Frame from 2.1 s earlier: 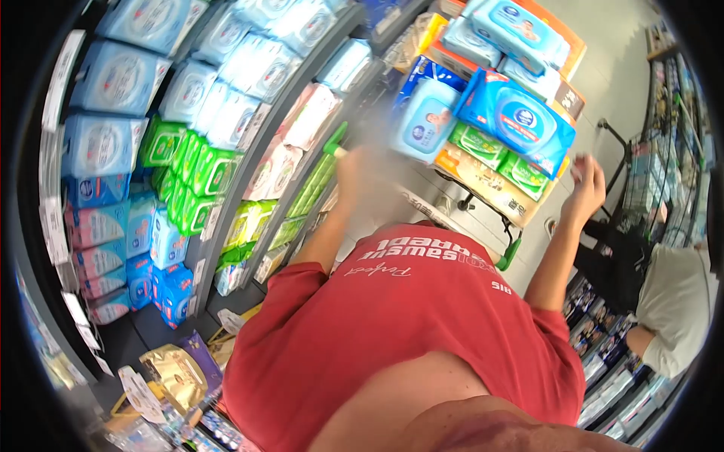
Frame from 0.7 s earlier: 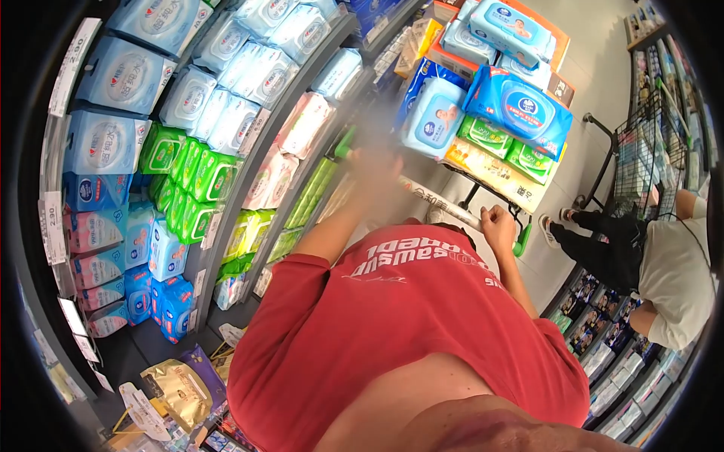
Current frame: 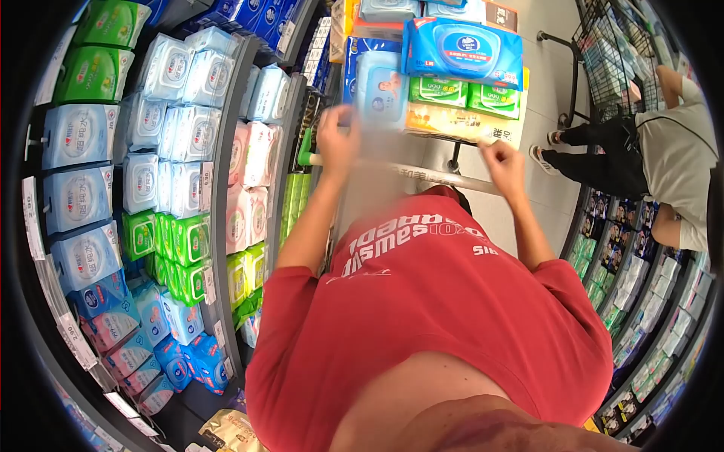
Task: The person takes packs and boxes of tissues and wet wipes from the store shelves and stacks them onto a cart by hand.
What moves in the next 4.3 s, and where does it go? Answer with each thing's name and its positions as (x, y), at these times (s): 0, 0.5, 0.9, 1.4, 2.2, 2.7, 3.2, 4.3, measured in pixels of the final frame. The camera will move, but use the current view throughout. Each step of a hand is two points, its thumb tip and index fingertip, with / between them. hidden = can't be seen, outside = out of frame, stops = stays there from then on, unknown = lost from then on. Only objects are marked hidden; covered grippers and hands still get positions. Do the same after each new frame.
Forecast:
large bright blue wet wipes pack: (464, 52) (463, 48) (447, 53) (268, 226) (193, 357) (193, 363) (192, 368) (190, 378)
left hand: (359, 116)/(351, 109) (426, 40)/(422, 49) (407, 54)/(401, 55) (260, 252)/(240, 229) (208, 383)/(178, 378) unknown
right hand: (484, 142)/(491, 155) (497, 53)/(500, 65) (499, 57)/(499, 64) (280, 189)/(282, 157) (195, 359)/(169, 338) unknown

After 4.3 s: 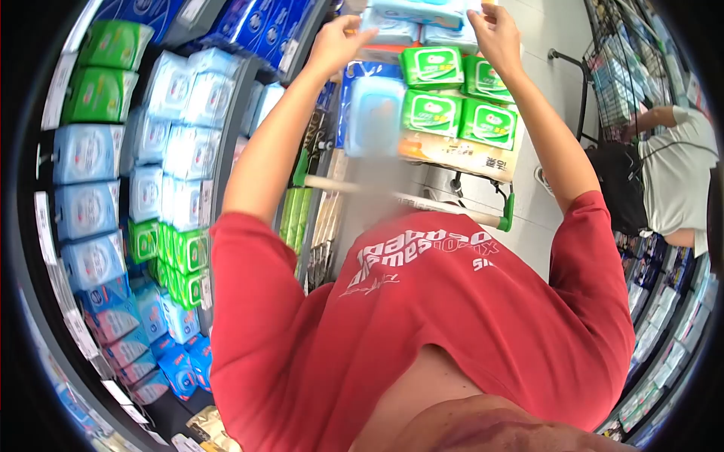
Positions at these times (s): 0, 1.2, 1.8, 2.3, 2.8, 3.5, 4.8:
light blue baby wipes pack: (419, 9) (300, 68) (187, 326) (183, 347) (185, 336) (189, 328) (189, 328)
left hand: (375, 31)/(358, 20) (286, 95)/(269, 81) (199, 342)/(174, 328) (196, 359)/(170, 352) (198, 352)/(177, 349) (187, 321)/(173, 320) (375, 143)/(365, 129)
right hand: (468, 12)/(482, 6) (330, 53)/(347, 27) (194, 332)/(174, 311) (190, 350)/(169, 332) (195, 323)/(177, 312) (209, 312)/(201, 303) (369, 119)/(360, 78)

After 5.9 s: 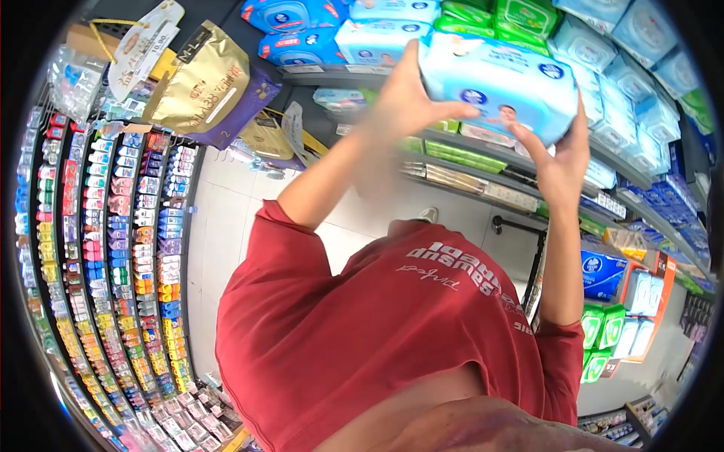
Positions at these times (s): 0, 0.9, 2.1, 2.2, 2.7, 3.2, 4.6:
light blue baby wipes pack: (500, 84) outside outside stops
green wet wipes pack: (590, 328) (590, 328) (590, 328) (590, 328) (590, 328) (586, 331) (469, 24)
left hand: (471, 104)/(442, 46) (370, 12)/outside (483, 187)/(491, 181) (497, 202)/(506, 197) (575, 314)/(594, 311) (578, 321)/(600, 326) (457, 7)/outside
right hand: (516, 125)/(563, 82) (413, 13)/outside (542, 218)/(544, 214) (563, 256)/(565, 253) (572, 336)/(595, 346) (570, 338)/(597, 339) (491, 25)/outside

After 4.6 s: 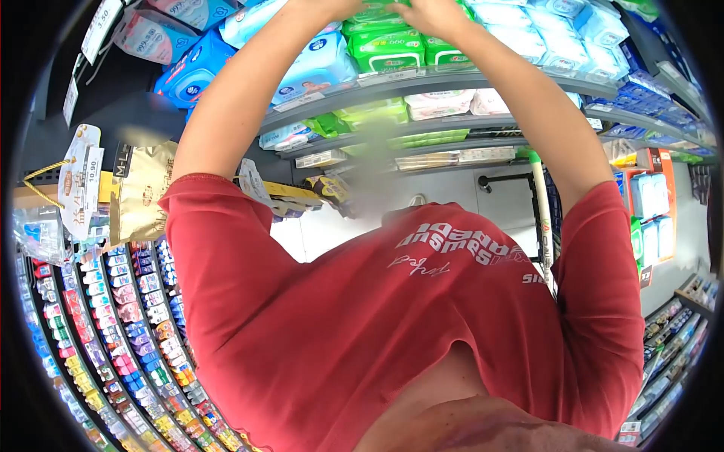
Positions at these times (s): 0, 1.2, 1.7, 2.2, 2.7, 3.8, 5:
green wet wipes pack: (606, 295) (606, 295) (605, 292) (599, 279) (564, 141) (444, 9) outside
left hand: (354, 2)/outside (577, 195)/(582, 194) (599, 289)/(621, 284) (594, 281)/(613, 264) (561, 142)/(561, 114) outside (610, 237)/(636, 225)
right hand: (395, 5)/outside (606, 206)/(606, 202) (600, 304)/(621, 300) (599, 290)/(621, 276) (580, 170)/(599, 123) (473, 11)/outside (616, 254)/(637, 240)

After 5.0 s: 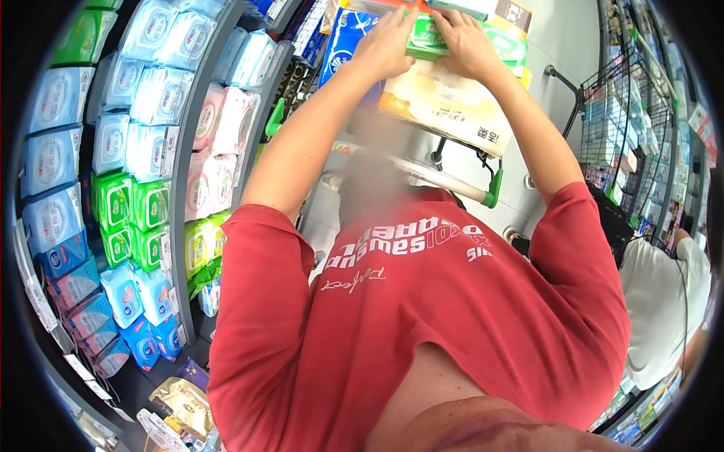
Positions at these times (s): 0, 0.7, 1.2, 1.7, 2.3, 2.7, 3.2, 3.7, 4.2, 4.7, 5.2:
green wet wipes pack: (428, 36) (277, 122) (134, 261) (127, 265) stops
green wet wipes pack: (505, 50) (505, 50) (505, 50) (505, 50) (505, 50) (505, 50) (497, 66) (376, 109) (157, 187) (123, 214) (126, 216)
left hand: (412, 57)/(414, 9) (275, 122)/(281, 104) (141, 272)/(113, 262) (133, 274)/(114, 270) (152, 256)/(137, 256) (319, 144)/(317, 140) (474, 92)/(459, 67) (375, 114)/(368, 89) (166, 209)/(139, 199) (129, 232)/(107, 231) (135, 231)/(106, 232)
right hand: (445, 54)/(437, 15) (302, 126)/(254, 101) (136, 256)/(111, 245) (129, 257)/(114, 255) (232, 199)/(217, 199) (414, 58)/(415, 53) (497, 91)/(518, 57) (395, 131)/(375, 78) (172, 182)/(145, 157) (128, 208)/(102, 188) (146, 195)/(116, 184)

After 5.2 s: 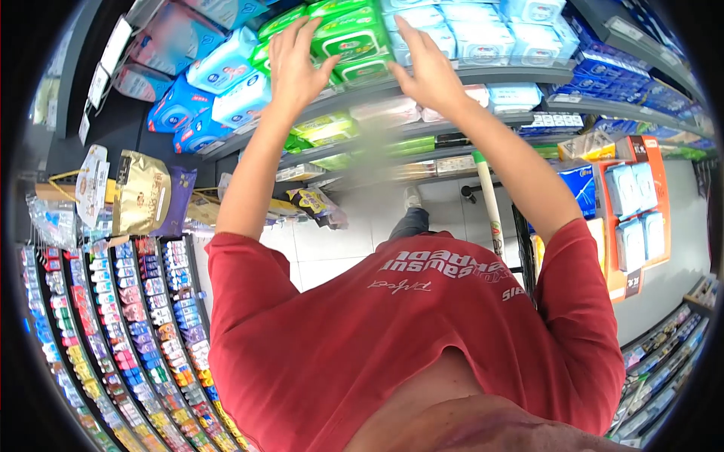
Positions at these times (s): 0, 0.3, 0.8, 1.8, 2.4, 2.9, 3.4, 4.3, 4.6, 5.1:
small pale blue wipes pack: (630, 244) (630, 244) (637, 254) (601, 214) (510, 47) outside (431, 6) stops
small pale blue wipes pack: (654, 235) (654, 235) (654, 235) (654, 235) (654, 235) (654, 235) (654, 235) (647, 240) (638, 263) (616, 240)
left hand: (340, 59)/(327, 21) (405, 99)/(409, 85) (530, 200)/(531, 198) (592, 193)/(581, 175) (485, 54)/(484, 19) (391, 1)/outside (413, 9)/outside (598, 244)/(609, 233) (612, 259)/(627, 244) (618, 239)/(621, 220)
right hand: (397, 64)/(398, 23) (488, 154)/(491, 140) (618, 223)/(637, 218) (591, 233)/(619, 208) (515, 65)/(524, 24) (432, 6)/outside (450, 23)/outside (632, 242)/(653, 250) (622, 267)/(645, 266) (615, 250)/(625, 238)

